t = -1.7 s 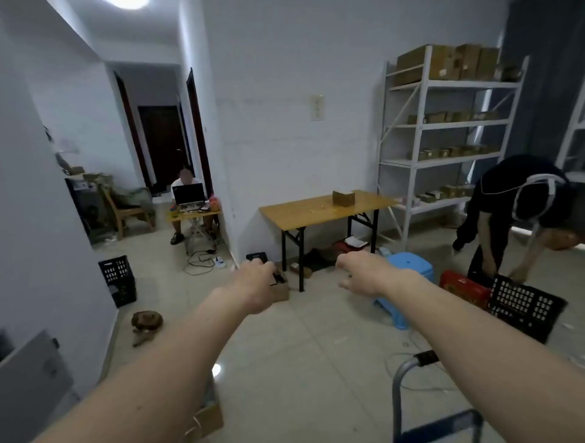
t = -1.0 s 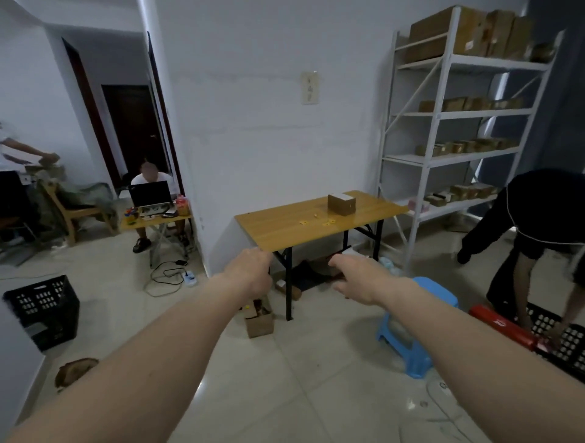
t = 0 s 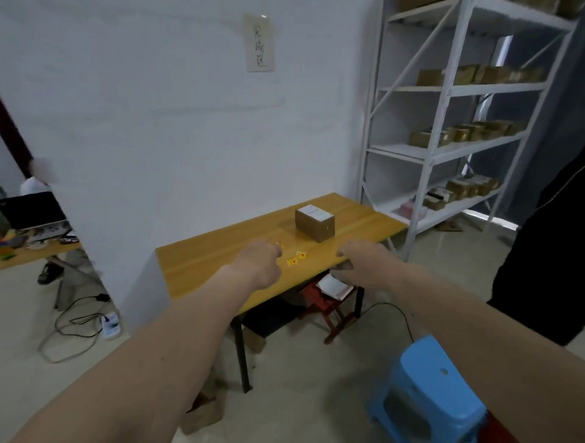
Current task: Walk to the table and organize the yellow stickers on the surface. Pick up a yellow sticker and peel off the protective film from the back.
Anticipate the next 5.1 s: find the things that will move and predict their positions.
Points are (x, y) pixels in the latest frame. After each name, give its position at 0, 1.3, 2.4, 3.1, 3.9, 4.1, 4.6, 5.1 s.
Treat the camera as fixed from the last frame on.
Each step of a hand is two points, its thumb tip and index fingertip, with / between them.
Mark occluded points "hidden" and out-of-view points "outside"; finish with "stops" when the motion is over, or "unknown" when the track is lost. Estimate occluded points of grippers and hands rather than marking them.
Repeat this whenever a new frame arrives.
yellow fragile sticker: (292, 261) (292, 261) (293, 260) (321, 266) (337, 251) (339, 248) stops
left hand: (275, 265)/(279, 251) (299, 208)/(297, 206) (295, 263)/(286, 260) (317, 272)/(309, 268) (337, 255)/(337, 256) (341, 253)/(340, 253) (340, 253)/(340, 253) (337, 247)/(339, 247)
right hand: (335, 270)/(337, 257) (319, 206)/(320, 208) (314, 256)/(308, 255) (329, 264)/(316, 264) (337, 251)/(340, 250) (339, 249)/(344, 248) (341, 244)/(334, 241) (343, 250)/(348, 249)

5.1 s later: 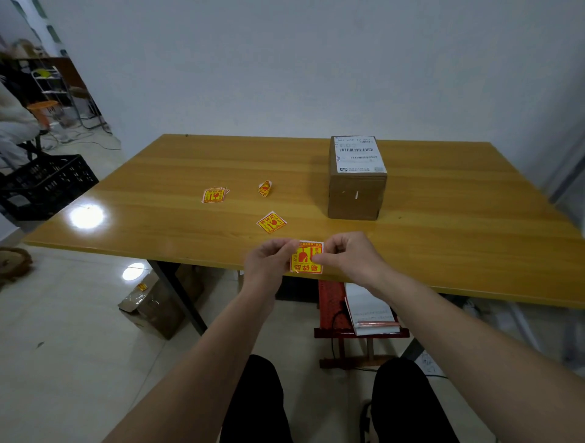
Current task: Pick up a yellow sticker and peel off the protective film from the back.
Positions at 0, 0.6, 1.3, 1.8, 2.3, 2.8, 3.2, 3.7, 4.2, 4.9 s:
yellow fragile sticker: (307, 258) (314, 246) (317, 239) (314, 244) (317, 242) (318, 243) (326, 252) (325, 245) stops
left hand: (297, 243)/(300, 246) (301, 245)/(303, 245) (323, 258)/(323, 226) (315, 245)/(317, 241) (312, 245)/(319, 234) (320, 245)/(325, 236) (327, 240)/(331, 240) (307, 241)/(315, 246) (312, 239)/(322, 245) (317, 241)/(326, 244)
right hand: (312, 259)/(322, 263) (321, 236)/(325, 244) (326, 232)/(330, 240) (331, 229)/(325, 240) (321, 237)/(322, 243) (322, 242)/(324, 242) (328, 244)/(329, 248) (333, 249)/(333, 251) (318, 241)/(322, 245) (318, 245)/(323, 251)

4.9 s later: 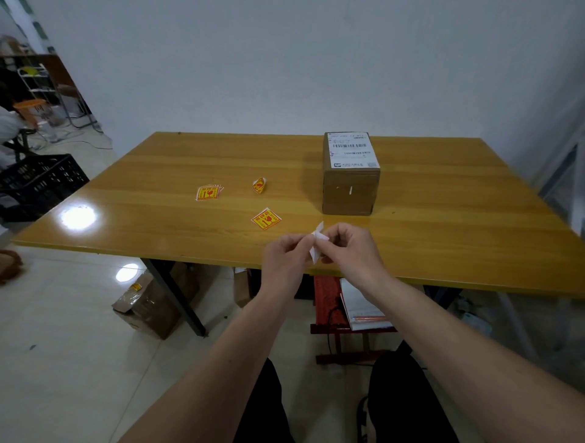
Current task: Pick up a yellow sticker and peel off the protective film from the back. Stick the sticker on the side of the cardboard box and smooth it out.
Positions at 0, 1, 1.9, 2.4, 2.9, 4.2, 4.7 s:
yellow fragile sticker: (319, 241) (321, 246) (324, 249) (322, 240) (322, 234) (329, 235) (354, 232)
white sticker backing film: (314, 245) (316, 248) (310, 243) (299, 238) (291, 231) (304, 241) hidden
left hand: (312, 235)/(321, 238) (313, 235)/(307, 236) (306, 245)/(306, 246) (295, 243)/(291, 245) (286, 235)/(289, 242) (322, 251)/(298, 234) (347, 232)/(344, 230)
right hand: (313, 240)/(318, 246) (325, 236)/(325, 244) (328, 239)/(330, 245) (332, 237)/(335, 244) (330, 229)/(331, 235) (340, 231)/(340, 237) (361, 231)/(359, 238)

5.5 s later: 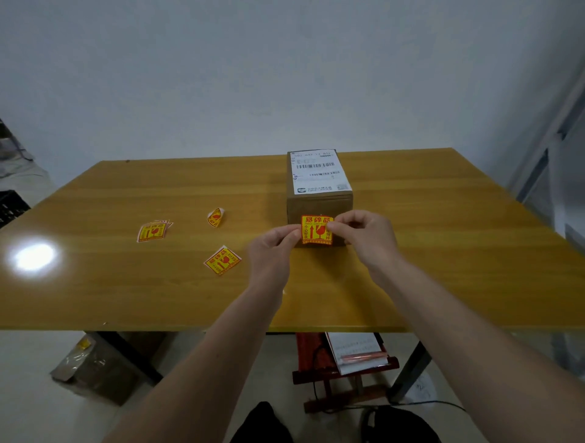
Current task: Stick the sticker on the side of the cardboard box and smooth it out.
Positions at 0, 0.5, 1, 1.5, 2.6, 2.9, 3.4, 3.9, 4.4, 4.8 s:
yellow fragile sticker: (317, 230) (325, 221) (319, 217) stops
left hand: (299, 230)/(306, 224) (289, 212)/(295, 182) (304, 212)/(298, 184) (308, 210)/(298, 184) (309, 206)/(299, 187) (310, 205)/(300, 187) (307, 204)/(301, 188) (307, 205)/(301, 188) (307, 209)/(300, 188) (307, 212)/(300, 188)
right hand: (326, 224)/(330, 225) (333, 215)/(338, 213) (327, 211)/(332, 208) (327, 208)/(333, 206) (326, 207)/(331, 208) (327, 206)/(331, 210) (327, 207)/(331, 210) (332, 207)/(334, 210) (316, 208)/(330, 182) (331, 201)/(332, 182)

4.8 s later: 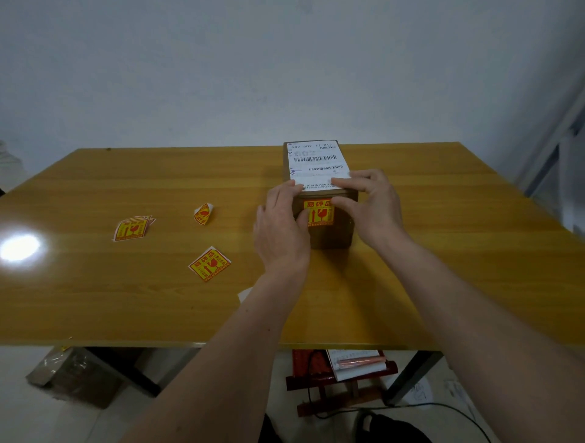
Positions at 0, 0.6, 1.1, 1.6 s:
left hand: (306, 211)/(298, 183) (303, 224)/(298, 183) (310, 220)/(300, 183) (306, 215)/(298, 185)
right hand: (333, 199)/(334, 177) (308, 217)/(337, 180) (325, 222)/(340, 180) (333, 203)/(344, 183)

